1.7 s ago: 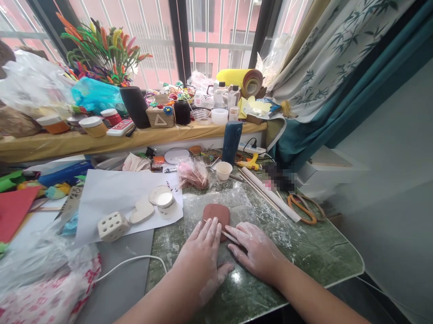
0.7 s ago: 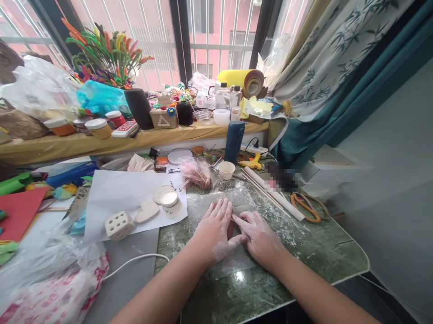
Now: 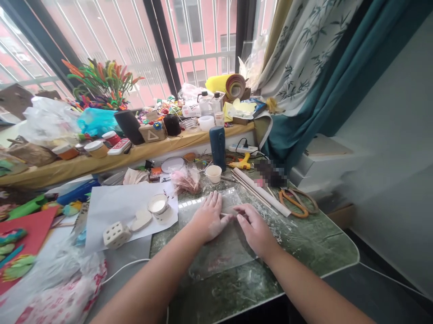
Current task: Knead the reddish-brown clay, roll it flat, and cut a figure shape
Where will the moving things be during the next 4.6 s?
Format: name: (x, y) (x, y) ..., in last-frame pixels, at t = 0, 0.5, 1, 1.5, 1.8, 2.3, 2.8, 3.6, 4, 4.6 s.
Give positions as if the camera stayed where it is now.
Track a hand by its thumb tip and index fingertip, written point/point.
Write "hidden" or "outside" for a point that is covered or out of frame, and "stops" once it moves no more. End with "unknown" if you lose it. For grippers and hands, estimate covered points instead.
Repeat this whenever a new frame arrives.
reddish-brown clay slab: (214, 224) (212, 218) (212, 219) (216, 219) (211, 223) (214, 220) (210, 220) (214, 219) (210, 221) (211, 232)
thin wooden sculpting tool: (225, 215) (221, 226) (220, 228) (221, 221) (215, 218) (216, 216) (214, 232) (217, 222) (216, 232) (223, 208)
left hand: (233, 215)/(221, 195) (225, 247)/(218, 213) (224, 245)/(217, 213) (225, 234)/(217, 207) (208, 236)/(204, 209) (221, 228)/(212, 201) (217, 273)/(209, 229) (225, 248)/(213, 211) (220, 271)/(212, 227) (226, 209)/(216, 191)
right hand: (240, 216)/(233, 210) (238, 221)/(231, 211) (239, 227)/(228, 215) (233, 226)/(224, 220) (228, 222)/(220, 218) (224, 217)/(218, 214) (228, 221)/(221, 219) (232, 215)/(225, 209) (231, 219)/(224, 213) (239, 200)/(231, 203)

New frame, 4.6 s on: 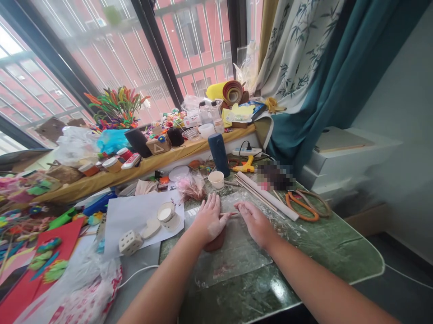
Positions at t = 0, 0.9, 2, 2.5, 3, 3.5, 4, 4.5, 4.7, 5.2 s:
reddish-brown clay slab: (216, 238) (212, 229) (216, 237) (216, 227) (214, 229) (215, 229) (216, 229) (217, 230) (212, 224) (219, 229)
thin wooden sculpting tool: (227, 214) (215, 244) (226, 226) (221, 247) (219, 251) (218, 249) (218, 236) (216, 231) (204, 235) (225, 217)
left hand: (230, 215)/(220, 197) (219, 291)/(215, 245) (222, 210)/(222, 198) (220, 255)/(216, 223) (222, 269)/(212, 231) (222, 268)/(212, 231) (229, 249)/(215, 215) (223, 255)/(217, 218) (221, 269)/(223, 235) (229, 240)/(218, 212)
right hand: (240, 206)/(234, 208) (226, 245)/(225, 246) (236, 228)/(229, 225) (232, 236)/(226, 228) (230, 266)/(230, 254) (230, 250)/(230, 250) (227, 236)/(221, 230) (221, 253)/(212, 228) (221, 252)/(212, 229) (239, 212)/(231, 206)

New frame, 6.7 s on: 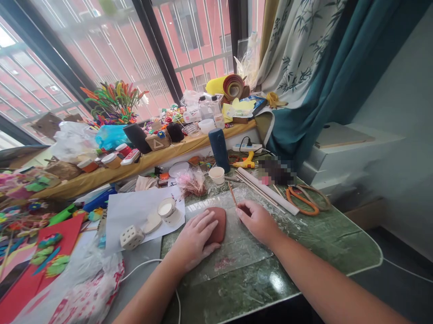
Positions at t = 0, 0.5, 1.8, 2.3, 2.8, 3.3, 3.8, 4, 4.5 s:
reddish-brown clay slab: (216, 224) (216, 224) (216, 216) (215, 213) (215, 213) (218, 217) (216, 212) (216, 212) (201, 204)
left hand: (218, 245)/(220, 223) (220, 247)/(221, 225) (215, 235)/(223, 228) (218, 234)/(226, 227) (218, 235)/(226, 227) (215, 235)/(226, 214) (218, 227)/(225, 219) (216, 223)/(221, 217) (200, 199)/(200, 197)
right hand: (238, 210)/(236, 211) (239, 214)/(235, 207) (234, 223)/(229, 218) (235, 221)/(230, 219) (237, 218)/(234, 221) stops

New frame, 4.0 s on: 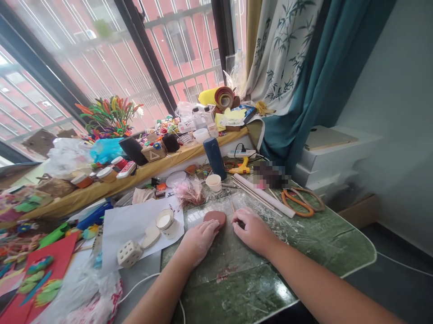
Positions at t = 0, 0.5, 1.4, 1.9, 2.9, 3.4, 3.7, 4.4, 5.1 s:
reddish-brown clay slab: (215, 221) (200, 213) (218, 228) (220, 225) (224, 227) (220, 230) stops
pale rolling pin: (265, 195) (265, 195) (265, 195) (265, 195) (260, 192) (262, 194) (226, 230) (212, 209) (217, 219)
left hand: (215, 232)/(220, 225) (198, 209)/(199, 206) (218, 227)/(214, 218) (213, 217)/(213, 210) (229, 229)/(227, 206) (214, 229)/(215, 211) (211, 234)/(212, 218) (200, 224)/(202, 215) (211, 232)/(208, 213)
right hand: (237, 224)/(234, 227) (237, 224)/(234, 226) (231, 229)/(227, 211) (237, 226)/(229, 217) (260, 206)/(254, 194) (278, 206)/(271, 197) (257, 234)/(244, 229) (256, 218)/(251, 213) (235, 223)/(223, 207)

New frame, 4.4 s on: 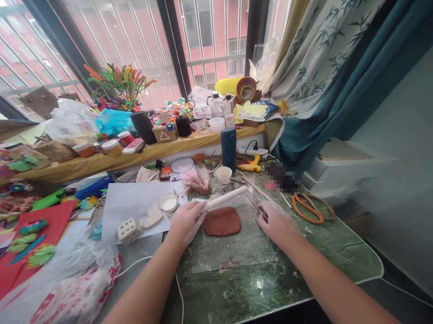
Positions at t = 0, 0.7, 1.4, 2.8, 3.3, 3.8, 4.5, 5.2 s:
pale rolling pin: (221, 200) (223, 210) (227, 225) (226, 221) (224, 212) (226, 219) (227, 236) (225, 214)
left hand: (206, 212)/(209, 204) (217, 222)/(215, 204) (219, 259)/(220, 224) (218, 206)/(219, 199) (218, 195)/(218, 199) (223, 206)/(220, 197) (234, 245)/(226, 215) (225, 196)/(220, 186)
right hand: (264, 216)/(258, 210) (242, 217)/(231, 200) (248, 242)/(237, 217) (231, 204)/(232, 193) (230, 194)/(231, 190) (232, 208)/(231, 194) (235, 238)/(228, 218) (231, 198)/(231, 197)

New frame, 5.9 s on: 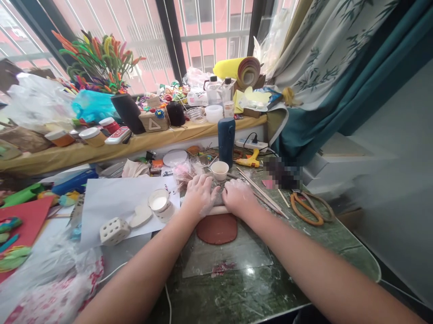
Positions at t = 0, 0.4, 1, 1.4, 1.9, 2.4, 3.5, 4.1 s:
pale rolling pin: (218, 211) (218, 224) (218, 241) (218, 221) (216, 209) (218, 224) (217, 207) (218, 237)
left hand: (218, 188)/(215, 183) (221, 215)/(216, 198) (208, 259)/(205, 227) (211, 225)/(210, 201) (209, 201)/(208, 181) (213, 238)/(211, 207) (212, 198)/(205, 177) (215, 280)/(211, 236)
right hand: (225, 190)/(228, 193) (226, 216)/(226, 201) (239, 254)/(229, 229) (234, 224)/(226, 202) (226, 198)/(222, 184) (232, 231)/(226, 207) (226, 193)/(227, 183) (232, 267)/(228, 233)

